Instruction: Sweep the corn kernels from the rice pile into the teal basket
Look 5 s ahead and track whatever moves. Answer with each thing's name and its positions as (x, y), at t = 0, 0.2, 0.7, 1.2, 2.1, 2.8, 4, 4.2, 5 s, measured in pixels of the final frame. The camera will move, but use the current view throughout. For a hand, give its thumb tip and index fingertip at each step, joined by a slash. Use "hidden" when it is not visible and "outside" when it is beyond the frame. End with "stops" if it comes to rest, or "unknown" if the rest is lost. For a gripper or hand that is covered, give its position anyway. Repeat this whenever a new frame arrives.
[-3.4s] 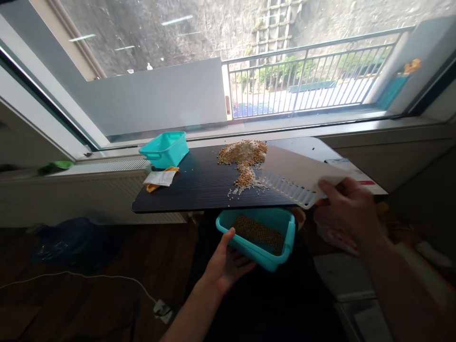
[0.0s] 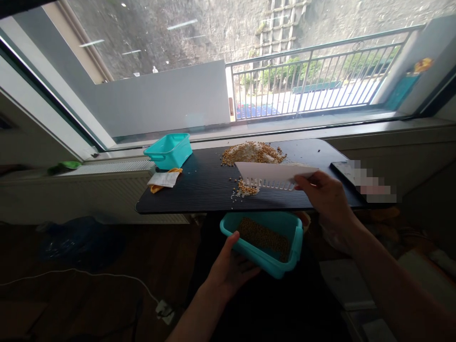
teal plastic basket with corn: (261, 242) (262, 242) (263, 243) (264, 243) (251, 242) (252, 242) (261, 243) (264, 243) (258, 243)
white slotted plastic scraper: (272, 176) (275, 181) (273, 184) (279, 182) (264, 194) (258, 189) (278, 181) (281, 183) (263, 194)
left hand: (237, 231)/(251, 240) (237, 231)/(251, 241) (237, 231)/(251, 240) (238, 232)/(251, 240) (227, 233)/(239, 240) (227, 233)/(239, 240) (235, 233)/(249, 241) (236, 233)/(251, 242) (233, 233)/(246, 240)
right hand: (295, 178)/(296, 179) (300, 182)/(301, 183) (299, 184)/(301, 186) (304, 182)/(307, 186) (289, 190)/(292, 192) (282, 184)/(285, 188) (303, 180)/(306, 182) (306, 182)/(309, 186) (288, 189)/(293, 192)

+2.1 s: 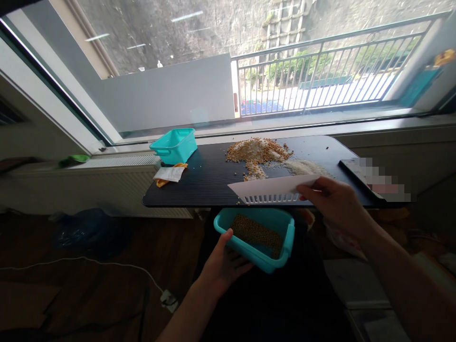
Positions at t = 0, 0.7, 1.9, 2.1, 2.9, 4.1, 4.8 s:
teal plastic basket with corn: (255, 237) (257, 238) (266, 239) (269, 239) (263, 238) stops
white slotted plastic scraper: (271, 190) (265, 185) (285, 177) (288, 179) (270, 190) (282, 180) (293, 181)
left hand: (231, 228)/(243, 235) (232, 228)/(244, 235) (240, 228)/(253, 236) (241, 228)/(255, 237) (237, 228)/(250, 235) stops
right hand: (297, 186)/(300, 188) (290, 180)/(293, 185) (312, 177)/(315, 179) (315, 179)/(318, 183) (296, 185)/(300, 188) (307, 178)/(311, 182) (319, 182)/(322, 184)

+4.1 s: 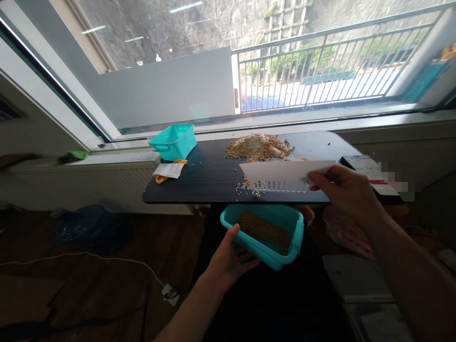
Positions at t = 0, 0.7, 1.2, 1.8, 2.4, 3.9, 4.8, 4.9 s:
white slotted plastic scraper: (283, 177) (294, 177) (295, 166) (272, 168) (284, 170) (292, 182) (269, 172) (267, 173)
right hand: (308, 175)/(312, 179) (321, 178)/(324, 180) (315, 169)/(318, 173) (295, 166)/(297, 171) (308, 171)/(310, 173) (316, 179)/(323, 184) (292, 168)/(295, 173) (292, 170)/(295, 174)

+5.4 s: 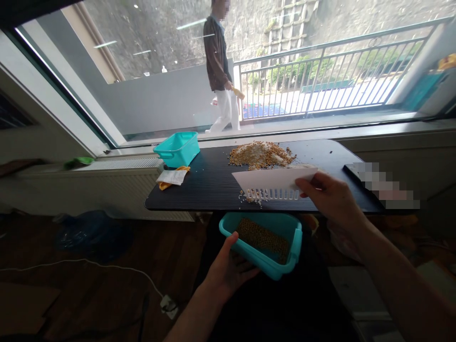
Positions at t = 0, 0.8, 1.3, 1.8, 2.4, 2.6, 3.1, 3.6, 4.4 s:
teal plastic basket with corn: (261, 243) (262, 243) (259, 243) (259, 243) (266, 246) stops
white slotted plastic scraper: (272, 184) (278, 187) (270, 184) (267, 192) (289, 191) (292, 187) (289, 180) (296, 192) (280, 181)
right hand: (296, 180)/(300, 186) (301, 184)/(305, 188) (296, 180)/(300, 186) (293, 187)/(298, 193) (311, 188)/(315, 191) (313, 185)/(315, 186) (311, 179)/(314, 181) (322, 186)/(324, 190) (305, 178)/(307, 183)

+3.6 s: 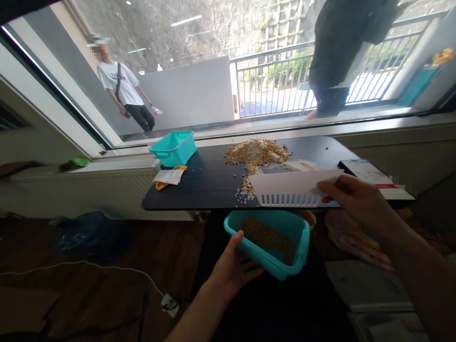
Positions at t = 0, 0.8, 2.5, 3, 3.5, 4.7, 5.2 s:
white slotted plastic scraper: (292, 189) (276, 179) hidden (283, 173) hidden (275, 179) (276, 182)
right hand: (317, 182)/(320, 186) (301, 174)/(303, 179) unknown

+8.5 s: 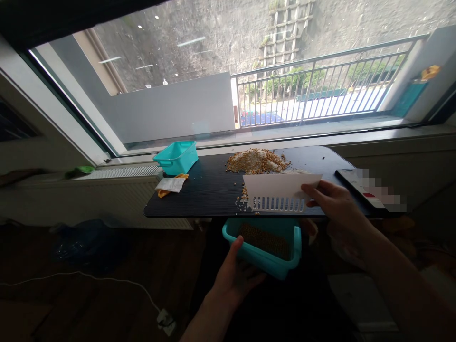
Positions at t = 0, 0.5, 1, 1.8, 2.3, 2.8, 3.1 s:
white slotted plastic scraper: (279, 192) (282, 194) (279, 195) (298, 189) (289, 193) (277, 183) (273, 185)
right hand: (300, 184)/(299, 184) (303, 187)/(304, 188) (296, 194)/(298, 196) (314, 190)/(316, 192) (307, 193)/(309, 195) (297, 183)/(298, 186) (294, 185)/(297, 188)

